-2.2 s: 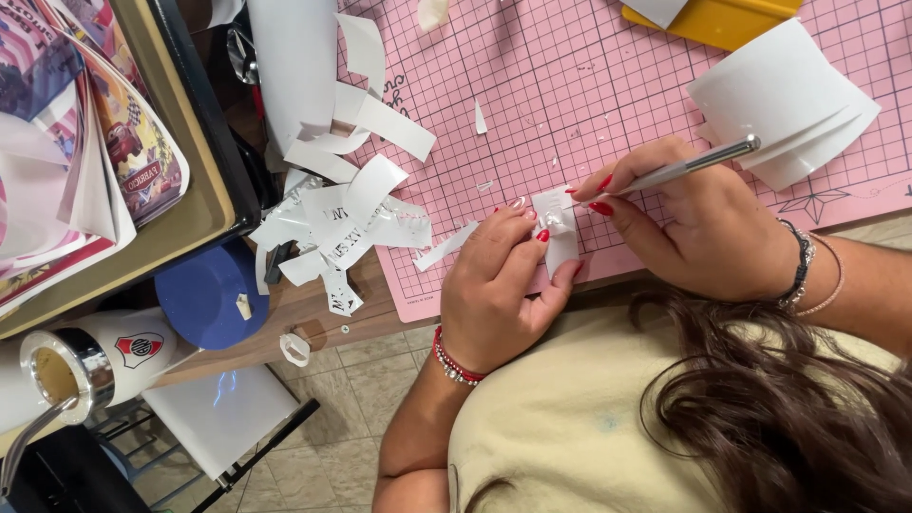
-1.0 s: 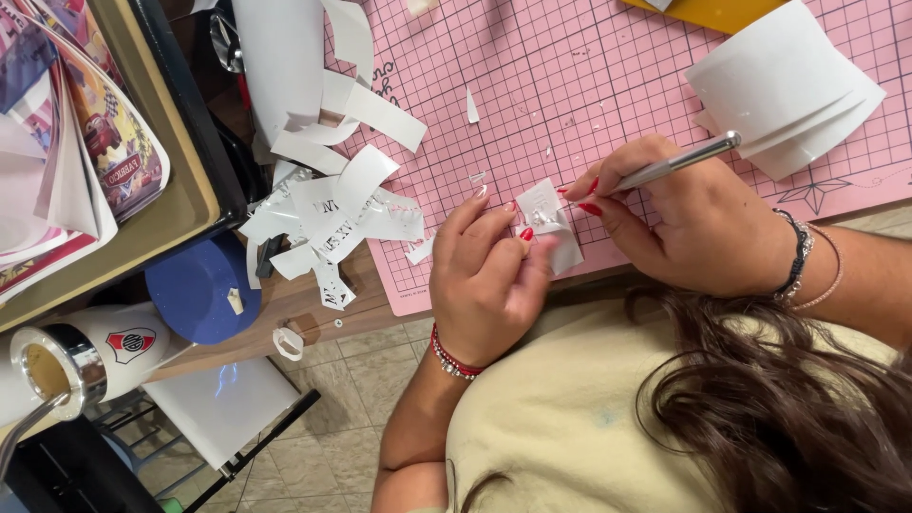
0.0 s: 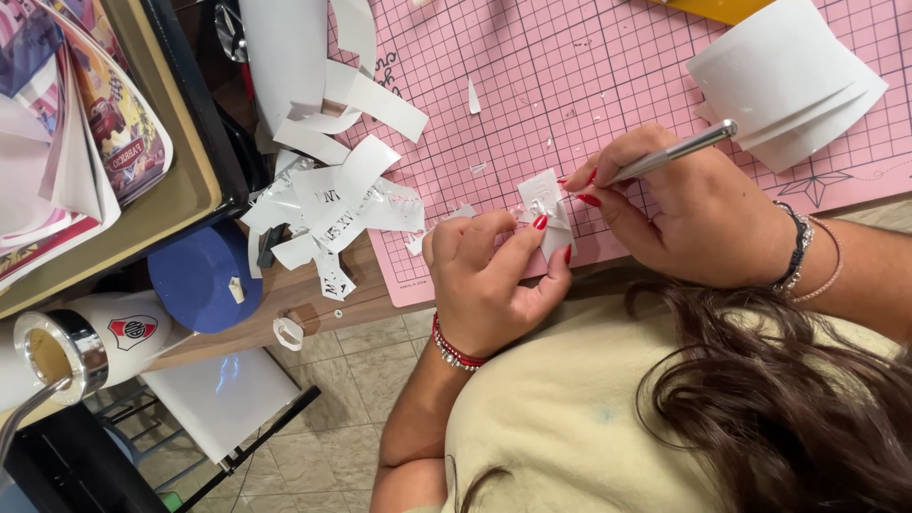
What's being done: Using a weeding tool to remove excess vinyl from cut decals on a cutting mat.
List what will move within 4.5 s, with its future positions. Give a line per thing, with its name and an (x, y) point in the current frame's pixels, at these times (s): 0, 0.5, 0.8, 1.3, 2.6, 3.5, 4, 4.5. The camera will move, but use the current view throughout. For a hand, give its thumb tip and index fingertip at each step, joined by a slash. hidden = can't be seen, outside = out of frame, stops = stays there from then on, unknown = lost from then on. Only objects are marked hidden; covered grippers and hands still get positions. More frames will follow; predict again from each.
silver craft knife: (647, 164) (644, 165) (644, 165) (647, 166) (664, 195) (662, 201) (667, 215) (668, 211)
small white vinyl decal strip: (546, 217) (546, 216) (545, 215) (548, 218) (564, 232) stops
left hand: (561, 245)/(540, 236) (568, 237)/(528, 253) (529, 232)/(522, 254) (539, 228)/(519, 220) (554, 237)/(536, 212) (556, 234)/(538, 210) (558, 233)/(542, 197) (561, 233)/(544, 210)
right hand: (606, 193)/(606, 178) (604, 192)/(604, 177) (602, 193)/(602, 178) (603, 197)/(603, 183) (596, 202)/(632, 188) (598, 205)/(628, 197) (603, 216)/(633, 207) (600, 215)/(624, 202)

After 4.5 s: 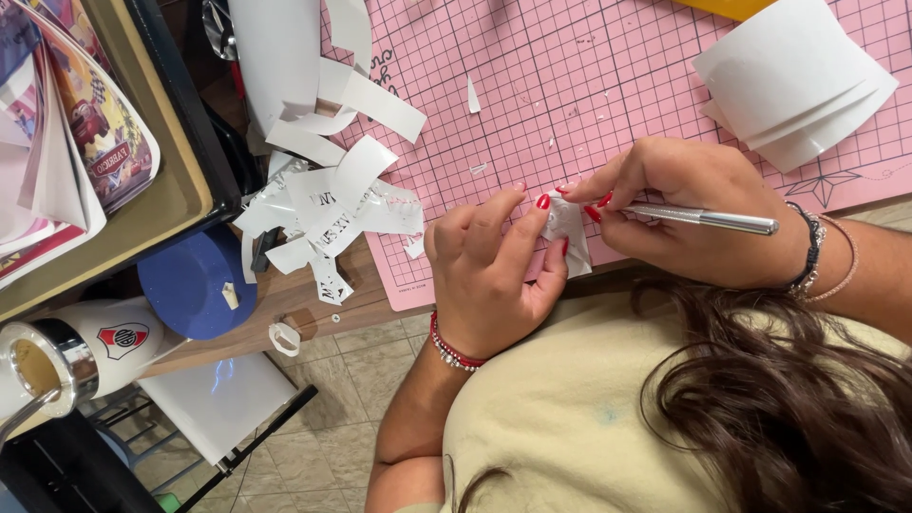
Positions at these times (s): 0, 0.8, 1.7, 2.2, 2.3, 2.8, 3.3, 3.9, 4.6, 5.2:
small white vinyl decal strip: (566, 234) (563, 231) (565, 230) (564, 231) (563, 232) (559, 232) (555, 230) (547, 223) (538, 183) (540, 181)
crumpled strip of excess vinyl: (554, 218) (553, 211) (553, 209) (554, 212) (553, 213) (553, 223) (551, 236) (551, 246) (534, 215) (536, 212)
left hand: (560, 235)/(542, 212) (559, 237)/(537, 245) (559, 239)/(535, 248) (560, 239)/(537, 220) (559, 240)/(536, 231) (558, 241)/(542, 240) (568, 257)/(543, 281) (570, 268)/(553, 246) (561, 224)/(528, 205) (556, 229)/(527, 198)

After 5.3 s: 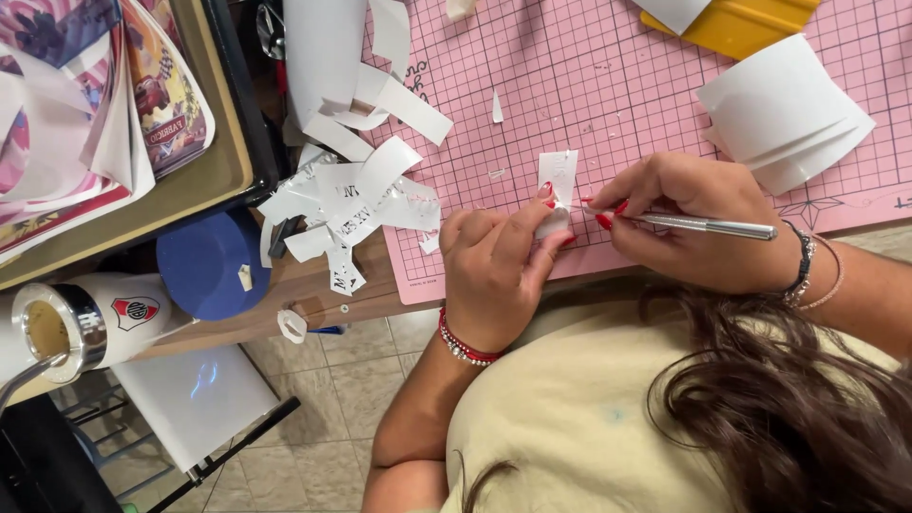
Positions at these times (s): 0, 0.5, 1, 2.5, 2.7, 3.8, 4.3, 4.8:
silver craft knife: (673, 221) (675, 225) (675, 221) (673, 222) (675, 221) (683, 216) (681, 219) (715, 213)
crumpled strip of excess vinyl: (553, 214) (552, 216) (555, 214) (553, 237) (554, 250) (296, 251) (312, 249) (326, 255)
left hand: (566, 230)/(545, 209) (568, 230)/(547, 224) (571, 231)/(557, 238) (586, 250)/(533, 279) (589, 256)/(528, 289) (257, 266)/(266, 263) (315, 277)/(318, 261) (331, 287)/(326, 250)
right hand: (607, 223)/(637, 214) (609, 223)/(642, 218) (613, 220)/(643, 214) (613, 221)/(643, 212) (611, 220)/(644, 213) (618, 219)/(650, 209) (611, 222)/(644, 218) (639, 211)/(680, 210)

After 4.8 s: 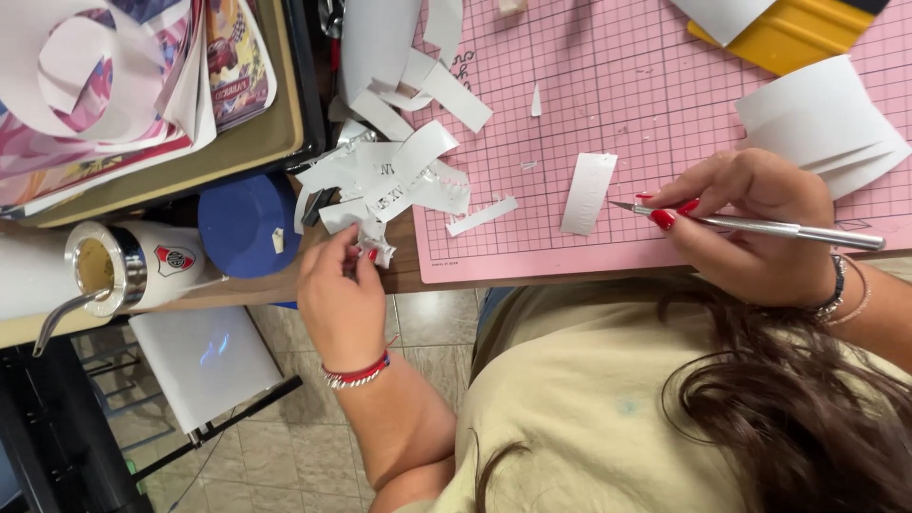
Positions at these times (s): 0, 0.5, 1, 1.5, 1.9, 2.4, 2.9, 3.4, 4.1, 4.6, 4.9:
silver craft knife: (744, 224) (823, 223) (711, 218) (716, 215) (723, 217) (741, 225) (741, 225) (736, 222) (746, 217) (742, 225) (824, 249)
small white vinyl decal strip: (587, 194) (594, 180) (589, 212) (569, 225) outside hidden hidden hidden hidden hidden hidden
white backing paper scrap: (422, 148) (422, 148) (422, 148) (422, 148) (422, 148) (422, 148) (422, 148) (423, 148) (530, 179) (395, 136) (398, 139)
left hand: (357, 261)/(356, 225) (602, 194)/(627, 192) (589, 213)/(618, 221) (575, 238)/(598, 215) (556, 19)/outside (494, 30)/outside (356, 155)/(361, 144) (424, 168)/(403, 129) (551, 208)/(459, 169) (413, 151)/(396, 129) (601, 164)/(600, 139)
right hand: (668, 215)/(709, 217) (721, 213)/(770, 211) (663, 211)/(688, 207) (661, 206)/(687, 203) (662, 207)/(688, 204) (676, 212)/(704, 212) (669, 218)/(695, 219) (669, 216)/(694, 215) (674, 212)/(701, 212) (679, 222)/(695, 221) (755, 245)/(796, 224)

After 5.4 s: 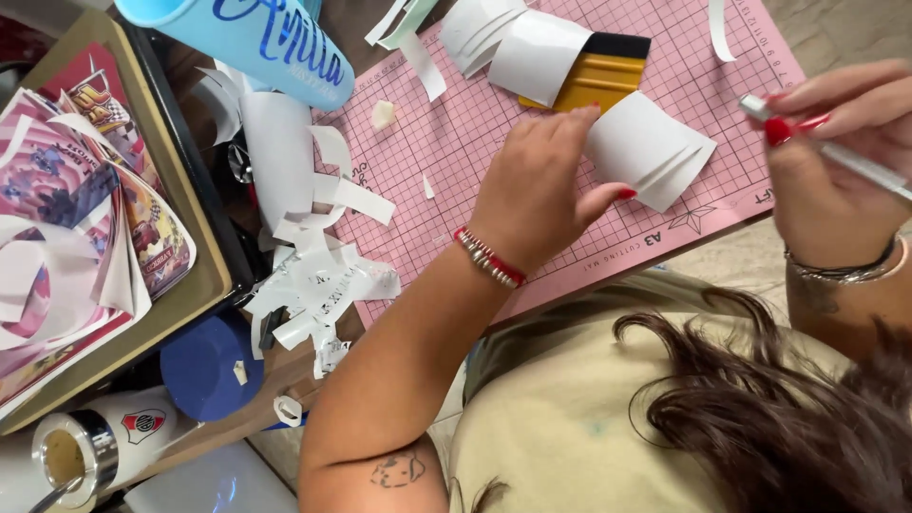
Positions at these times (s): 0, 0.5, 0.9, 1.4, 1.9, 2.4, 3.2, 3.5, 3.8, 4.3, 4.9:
silver craft knife: (844, 157) (754, 166) (730, 148) (692, 207) (521, 239) (520, 256) (607, 288) (620, 271) (523, 194) (419, 110) (582, 151)
stack of white vinyl sheets: (656, 154) (648, 146) (657, 134) (634, 131) (635, 143) stops
white vinyl decal piece: (638, 140) (628, 129) (466, 228) (481, 240) (480, 235) (482, 238) (495, 249) (491, 253) (487, 252) (491, 258) (494, 255)
white rectangular vinyl offcut: hidden hidden hidden hidden hidden hidden (491, 226) (491, 226) (483, 219) (393, 147) (326, 203)
left hand: (635, 199)/(599, 115) (624, 188)/(583, 119) (509, 241)/(456, 226) (513, 283)/(488, 258) (522, 300)/(491, 264) (509, 307)/(492, 270) (517, 306)/(498, 270) (513, 306)/(494, 275) (512, 305)/(489, 273) (512, 304)/(496, 281) (508, 303)/(496, 280)
right hand: (755, 105)/(818, 128) (668, 188)/(694, 148) (666, 189)/(659, 160) (664, 210)/(655, 155) (497, 244)/(495, 236) (501, 264)/(509, 256) (580, 288)/(599, 284) (563, 270)/(586, 255) (493, 229)/(519, 181) (400, 150)/(445, 130) (523, 123)/(545, 189)

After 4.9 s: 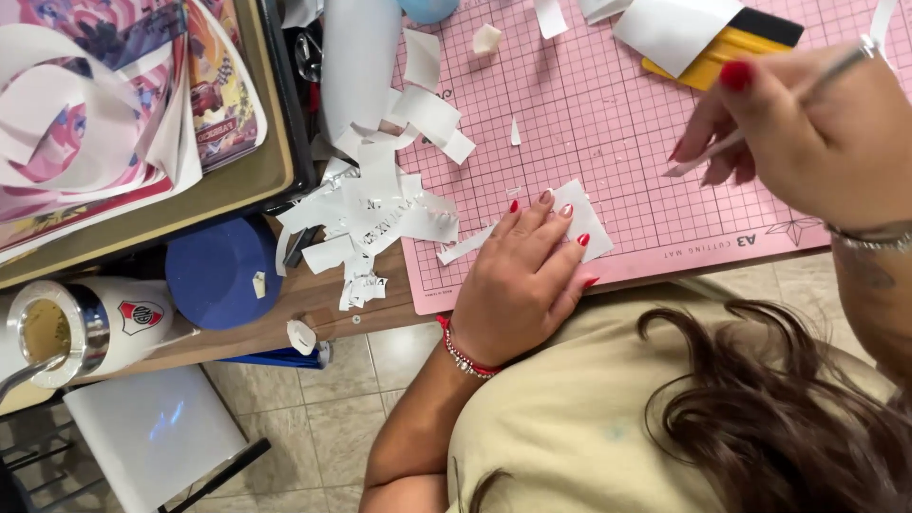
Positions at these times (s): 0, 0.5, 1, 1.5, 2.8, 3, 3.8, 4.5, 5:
silver craft knife: (770, 114) (718, 220) (700, 241) (698, 244) (699, 251) (701, 251) (699, 249) (699, 256) (698, 261)
left hand: (589, 273)/(582, 246) (592, 254)/(578, 228) (599, 265)/(593, 237) (593, 257)/(591, 232) (593, 260)/(590, 238) stops
right hand: (725, 62)/(686, 155) (666, 209)/(639, 205) (635, 231)/(668, 231) (638, 236)/(677, 233) (642, 239)/(676, 239) (644, 239)/(679, 240) (642, 241)/(676, 242) (641, 252)/(673, 245) (641, 258)/(659, 251)

